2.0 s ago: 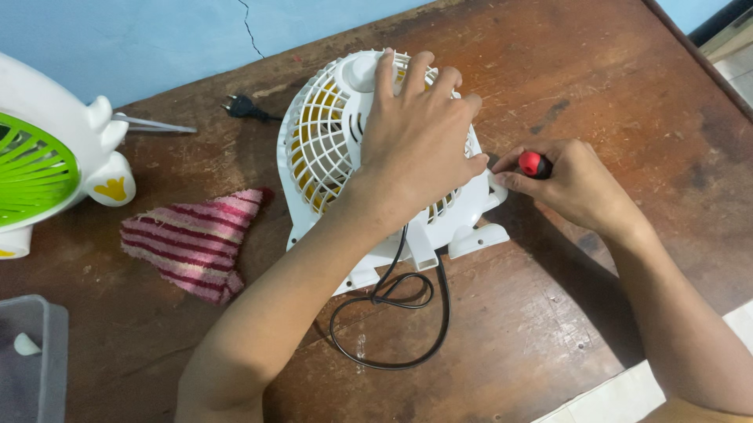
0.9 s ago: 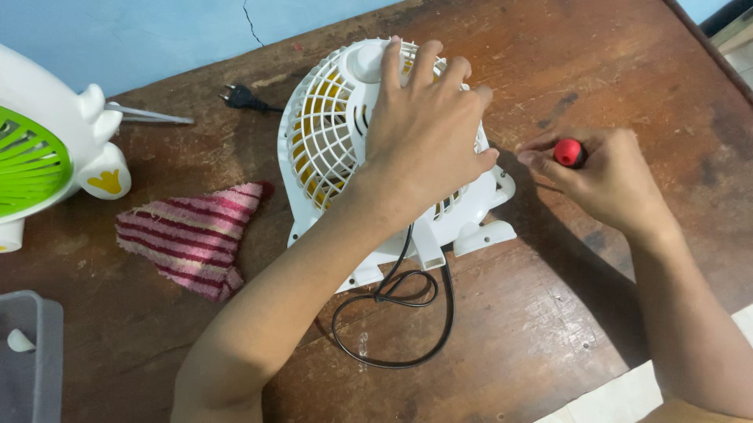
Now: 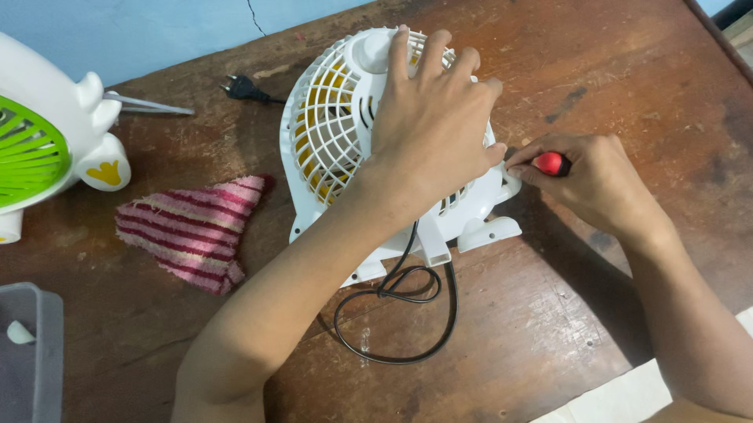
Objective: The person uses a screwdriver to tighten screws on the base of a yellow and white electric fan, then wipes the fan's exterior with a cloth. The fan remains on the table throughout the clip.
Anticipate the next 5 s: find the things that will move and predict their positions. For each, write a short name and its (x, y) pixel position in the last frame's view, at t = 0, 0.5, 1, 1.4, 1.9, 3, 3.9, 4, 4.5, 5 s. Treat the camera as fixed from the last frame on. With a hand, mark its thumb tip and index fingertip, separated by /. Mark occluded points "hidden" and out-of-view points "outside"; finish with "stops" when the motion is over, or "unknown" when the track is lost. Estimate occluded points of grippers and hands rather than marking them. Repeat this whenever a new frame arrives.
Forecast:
red and black screwdriver: (552, 165) (631, 122) (621, 141) (615, 143) (606, 140) (595, 121) (592, 135) (596, 145) (558, 138) (577, 124)
left hand: (499, 154)/(482, 99) (498, 156)/(480, 108) (497, 150)/(482, 107) (494, 151)/(482, 106) (492, 154)/(480, 110) (494, 182)/(486, 134) (483, 185)/(475, 146) (477, 184)/(469, 153) (480, 186)/(479, 141) (491, 182)/(467, 153)
right hand: (524, 175)/(520, 158) (624, 126)/(643, 104) (616, 142)/(670, 117) (601, 143)/(660, 121) (585, 143)/(648, 116) (600, 116)/(653, 58) (586, 128)/(644, 105) (573, 140)/(633, 113) (575, 128)/(583, 88) (562, 139)/(592, 122)

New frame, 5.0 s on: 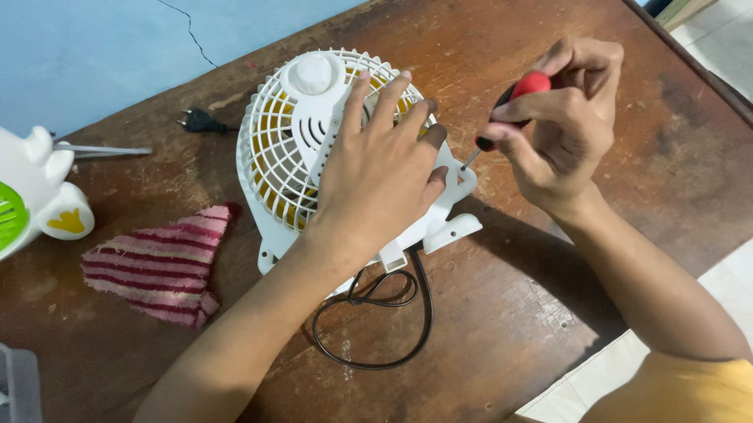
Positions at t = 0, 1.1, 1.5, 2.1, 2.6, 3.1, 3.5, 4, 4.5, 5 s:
red and black screwdriver: (504, 118) (504, 118) (495, 127) (506, 119) (490, 110) (494, 112) (499, 104) (484, 126) (489, 130) (481, 123)
left hand: (441, 181)/(415, 156) (445, 170)/(426, 141) (441, 173)/(419, 149) (444, 171)/(421, 143) (448, 173)/(438, 141) (431, 195)/(417, 182) (436, 194)/(424, 177) (437, 192)/(413, 186) stops
right hand: (493, 133)/(515, 114) (522, 97)/(514, 73) (525, 112)/(494, 92) (520, 100)/(541, 73) (516, 95)/(506, 68) (510, 97)/(517, 56) (522, 74)/(520, 31) (503, 113)/(509, 89) (493, 115)/(506, 90) (512, 107)/(492, 93)

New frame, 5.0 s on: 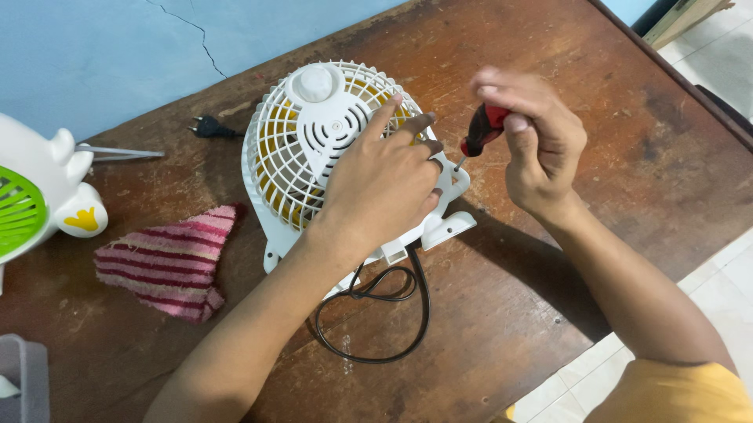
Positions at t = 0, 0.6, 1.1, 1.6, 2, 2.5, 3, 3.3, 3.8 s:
left hand: (435, 194)/(411, 191) (440, 193)/(418, 185) (422, 196)/(405, 198) (441, 195)/(420, 187) (435, 198)/(410, 195) (433, 193)/(417, 189) (430, 190)/(421, 185) stops
right hand: (509, 115)/(490, 102) (510, 108)/(507, 97) (505, 124)/(484, 115) (528, 120)/(507, 102) (491, 125)/(496, 109) (487, 129)/(499, 118) (491, 131)/(486, 122) (483, 134)/(503, 122) (486, 126)/(500, 121)

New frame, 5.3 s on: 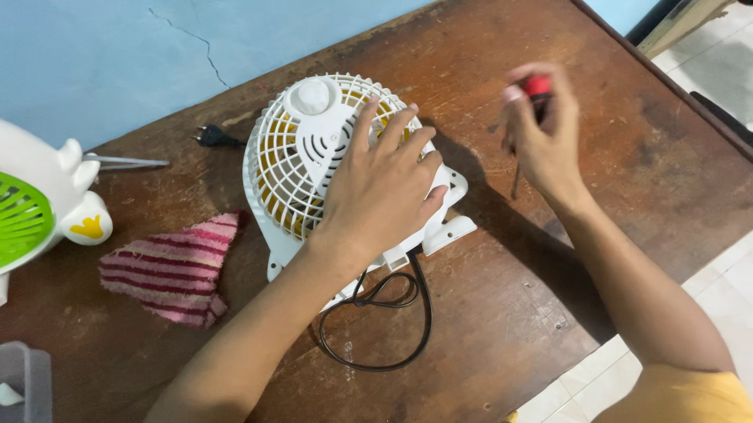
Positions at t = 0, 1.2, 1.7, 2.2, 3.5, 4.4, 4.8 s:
white and yellow electric fan: (346, 180) (349, 176) (358, 134) (376, 90) (378, 104) stops
red and black screwdriver: (532, 118) (473, 178) (488, 166) (514, 137) (509, 138) (512, 133) (511, 127)
left hand: (444, 190)/(424, 165) (419, 167)/(366, 78) (438, 147)/(403, 64) (434, 158)/(372, 52) (454, 201)/(440, 78) (445, 196)/(441, 89) (448, 190)/(441, 92)
right hand: (511, 91)/(511, 81) (443, 154)/(425, 146) (464, 142)/(448, 119) (481, 132)/(487, 79) (508, 131)/(487, 126) (516, 134)/(484, 120) (518, 126)/(482, 116)

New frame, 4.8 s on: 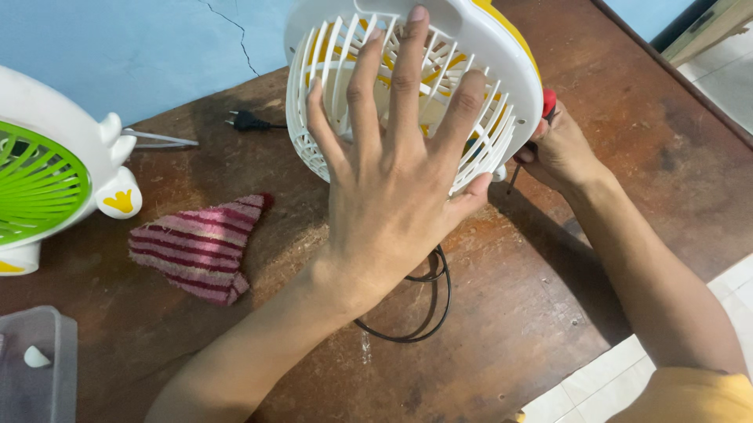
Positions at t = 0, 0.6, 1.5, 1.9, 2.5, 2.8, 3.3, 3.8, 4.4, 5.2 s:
white and yellow electric fan: (413, 92) (414, 92) (417, 92) (406, 92) (382, 93) (282, 130) (251, 165) (299, 142) (281, 149) (313, 139)
red and black screwdriver: (539, 123) (540, 161) (524, 146) (511, 147) (493, 144) (478, 136) (255, 382) (1, 416) (46, 368) outside
left hand: (476, 181)/(484, 77) (485, 172)/(482, 76) (461, 175)/(417, 47) (388, 175)/(305, 62) (398, 213)/(284, 114) (360, 195)/(224, 112) (336, 205)/(205, 115) (355, 186)/(329, 136) (345, 187)/(302, 135) (302, 213)/(211, 104)
right hand: (548, 122)/(509, 113) (509, 173)/(497, 163) (498, 167)/(496, 161) (494, 162)/(499, 166) (466, 143)/(458, 129) (459, 143)/(452, 131) (248, 365)/(176, 349) outside (34, 379)/(47, 369) outside

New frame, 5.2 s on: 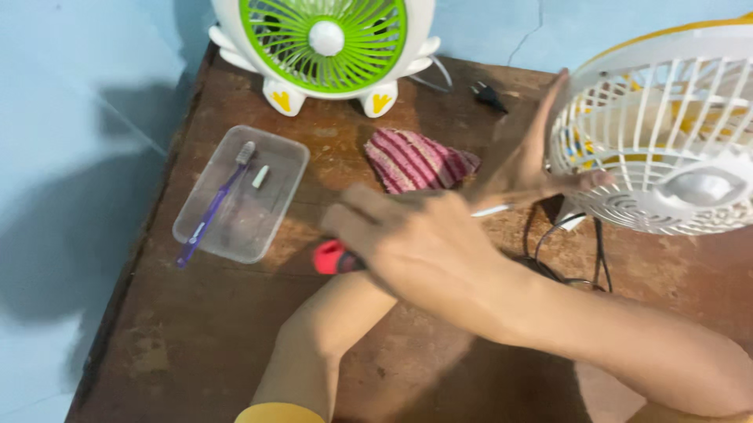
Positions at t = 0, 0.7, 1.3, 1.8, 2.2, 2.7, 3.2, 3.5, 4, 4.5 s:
white and yellow electric fan: (653, 135) (692, 143) (687, 173) (653, 196) (680, 192) (674, 182) (670, 186) (684, 189) (662, 203) (668, 202)
red and black screwdriver: (365, 250) outside outside outside outside (606, 260) (592, 257) (614, 226) outside (658, 173)
left hand: (595, 184)/(562, 71) (550, 112)/(553, 106) (561, 128)/(550, 146) (563, 159)/(542, 175) (590, 212)/(565, 171) (573, 269)/(568, 229) (552, 266)/(563, 238) (547, 246)/(563, 237) (548, 227)/(554, 202) (544, 213)/(548, 188)
right hand: (364, 243)/(340, 220) outside outside (752, 180)/outside (735, 197)/(750, 187) (585, 271)/(585, 230) (571, 267)/(579, 229) (579, 235)/(598, 202) outside (659, 181)/(683, 145)

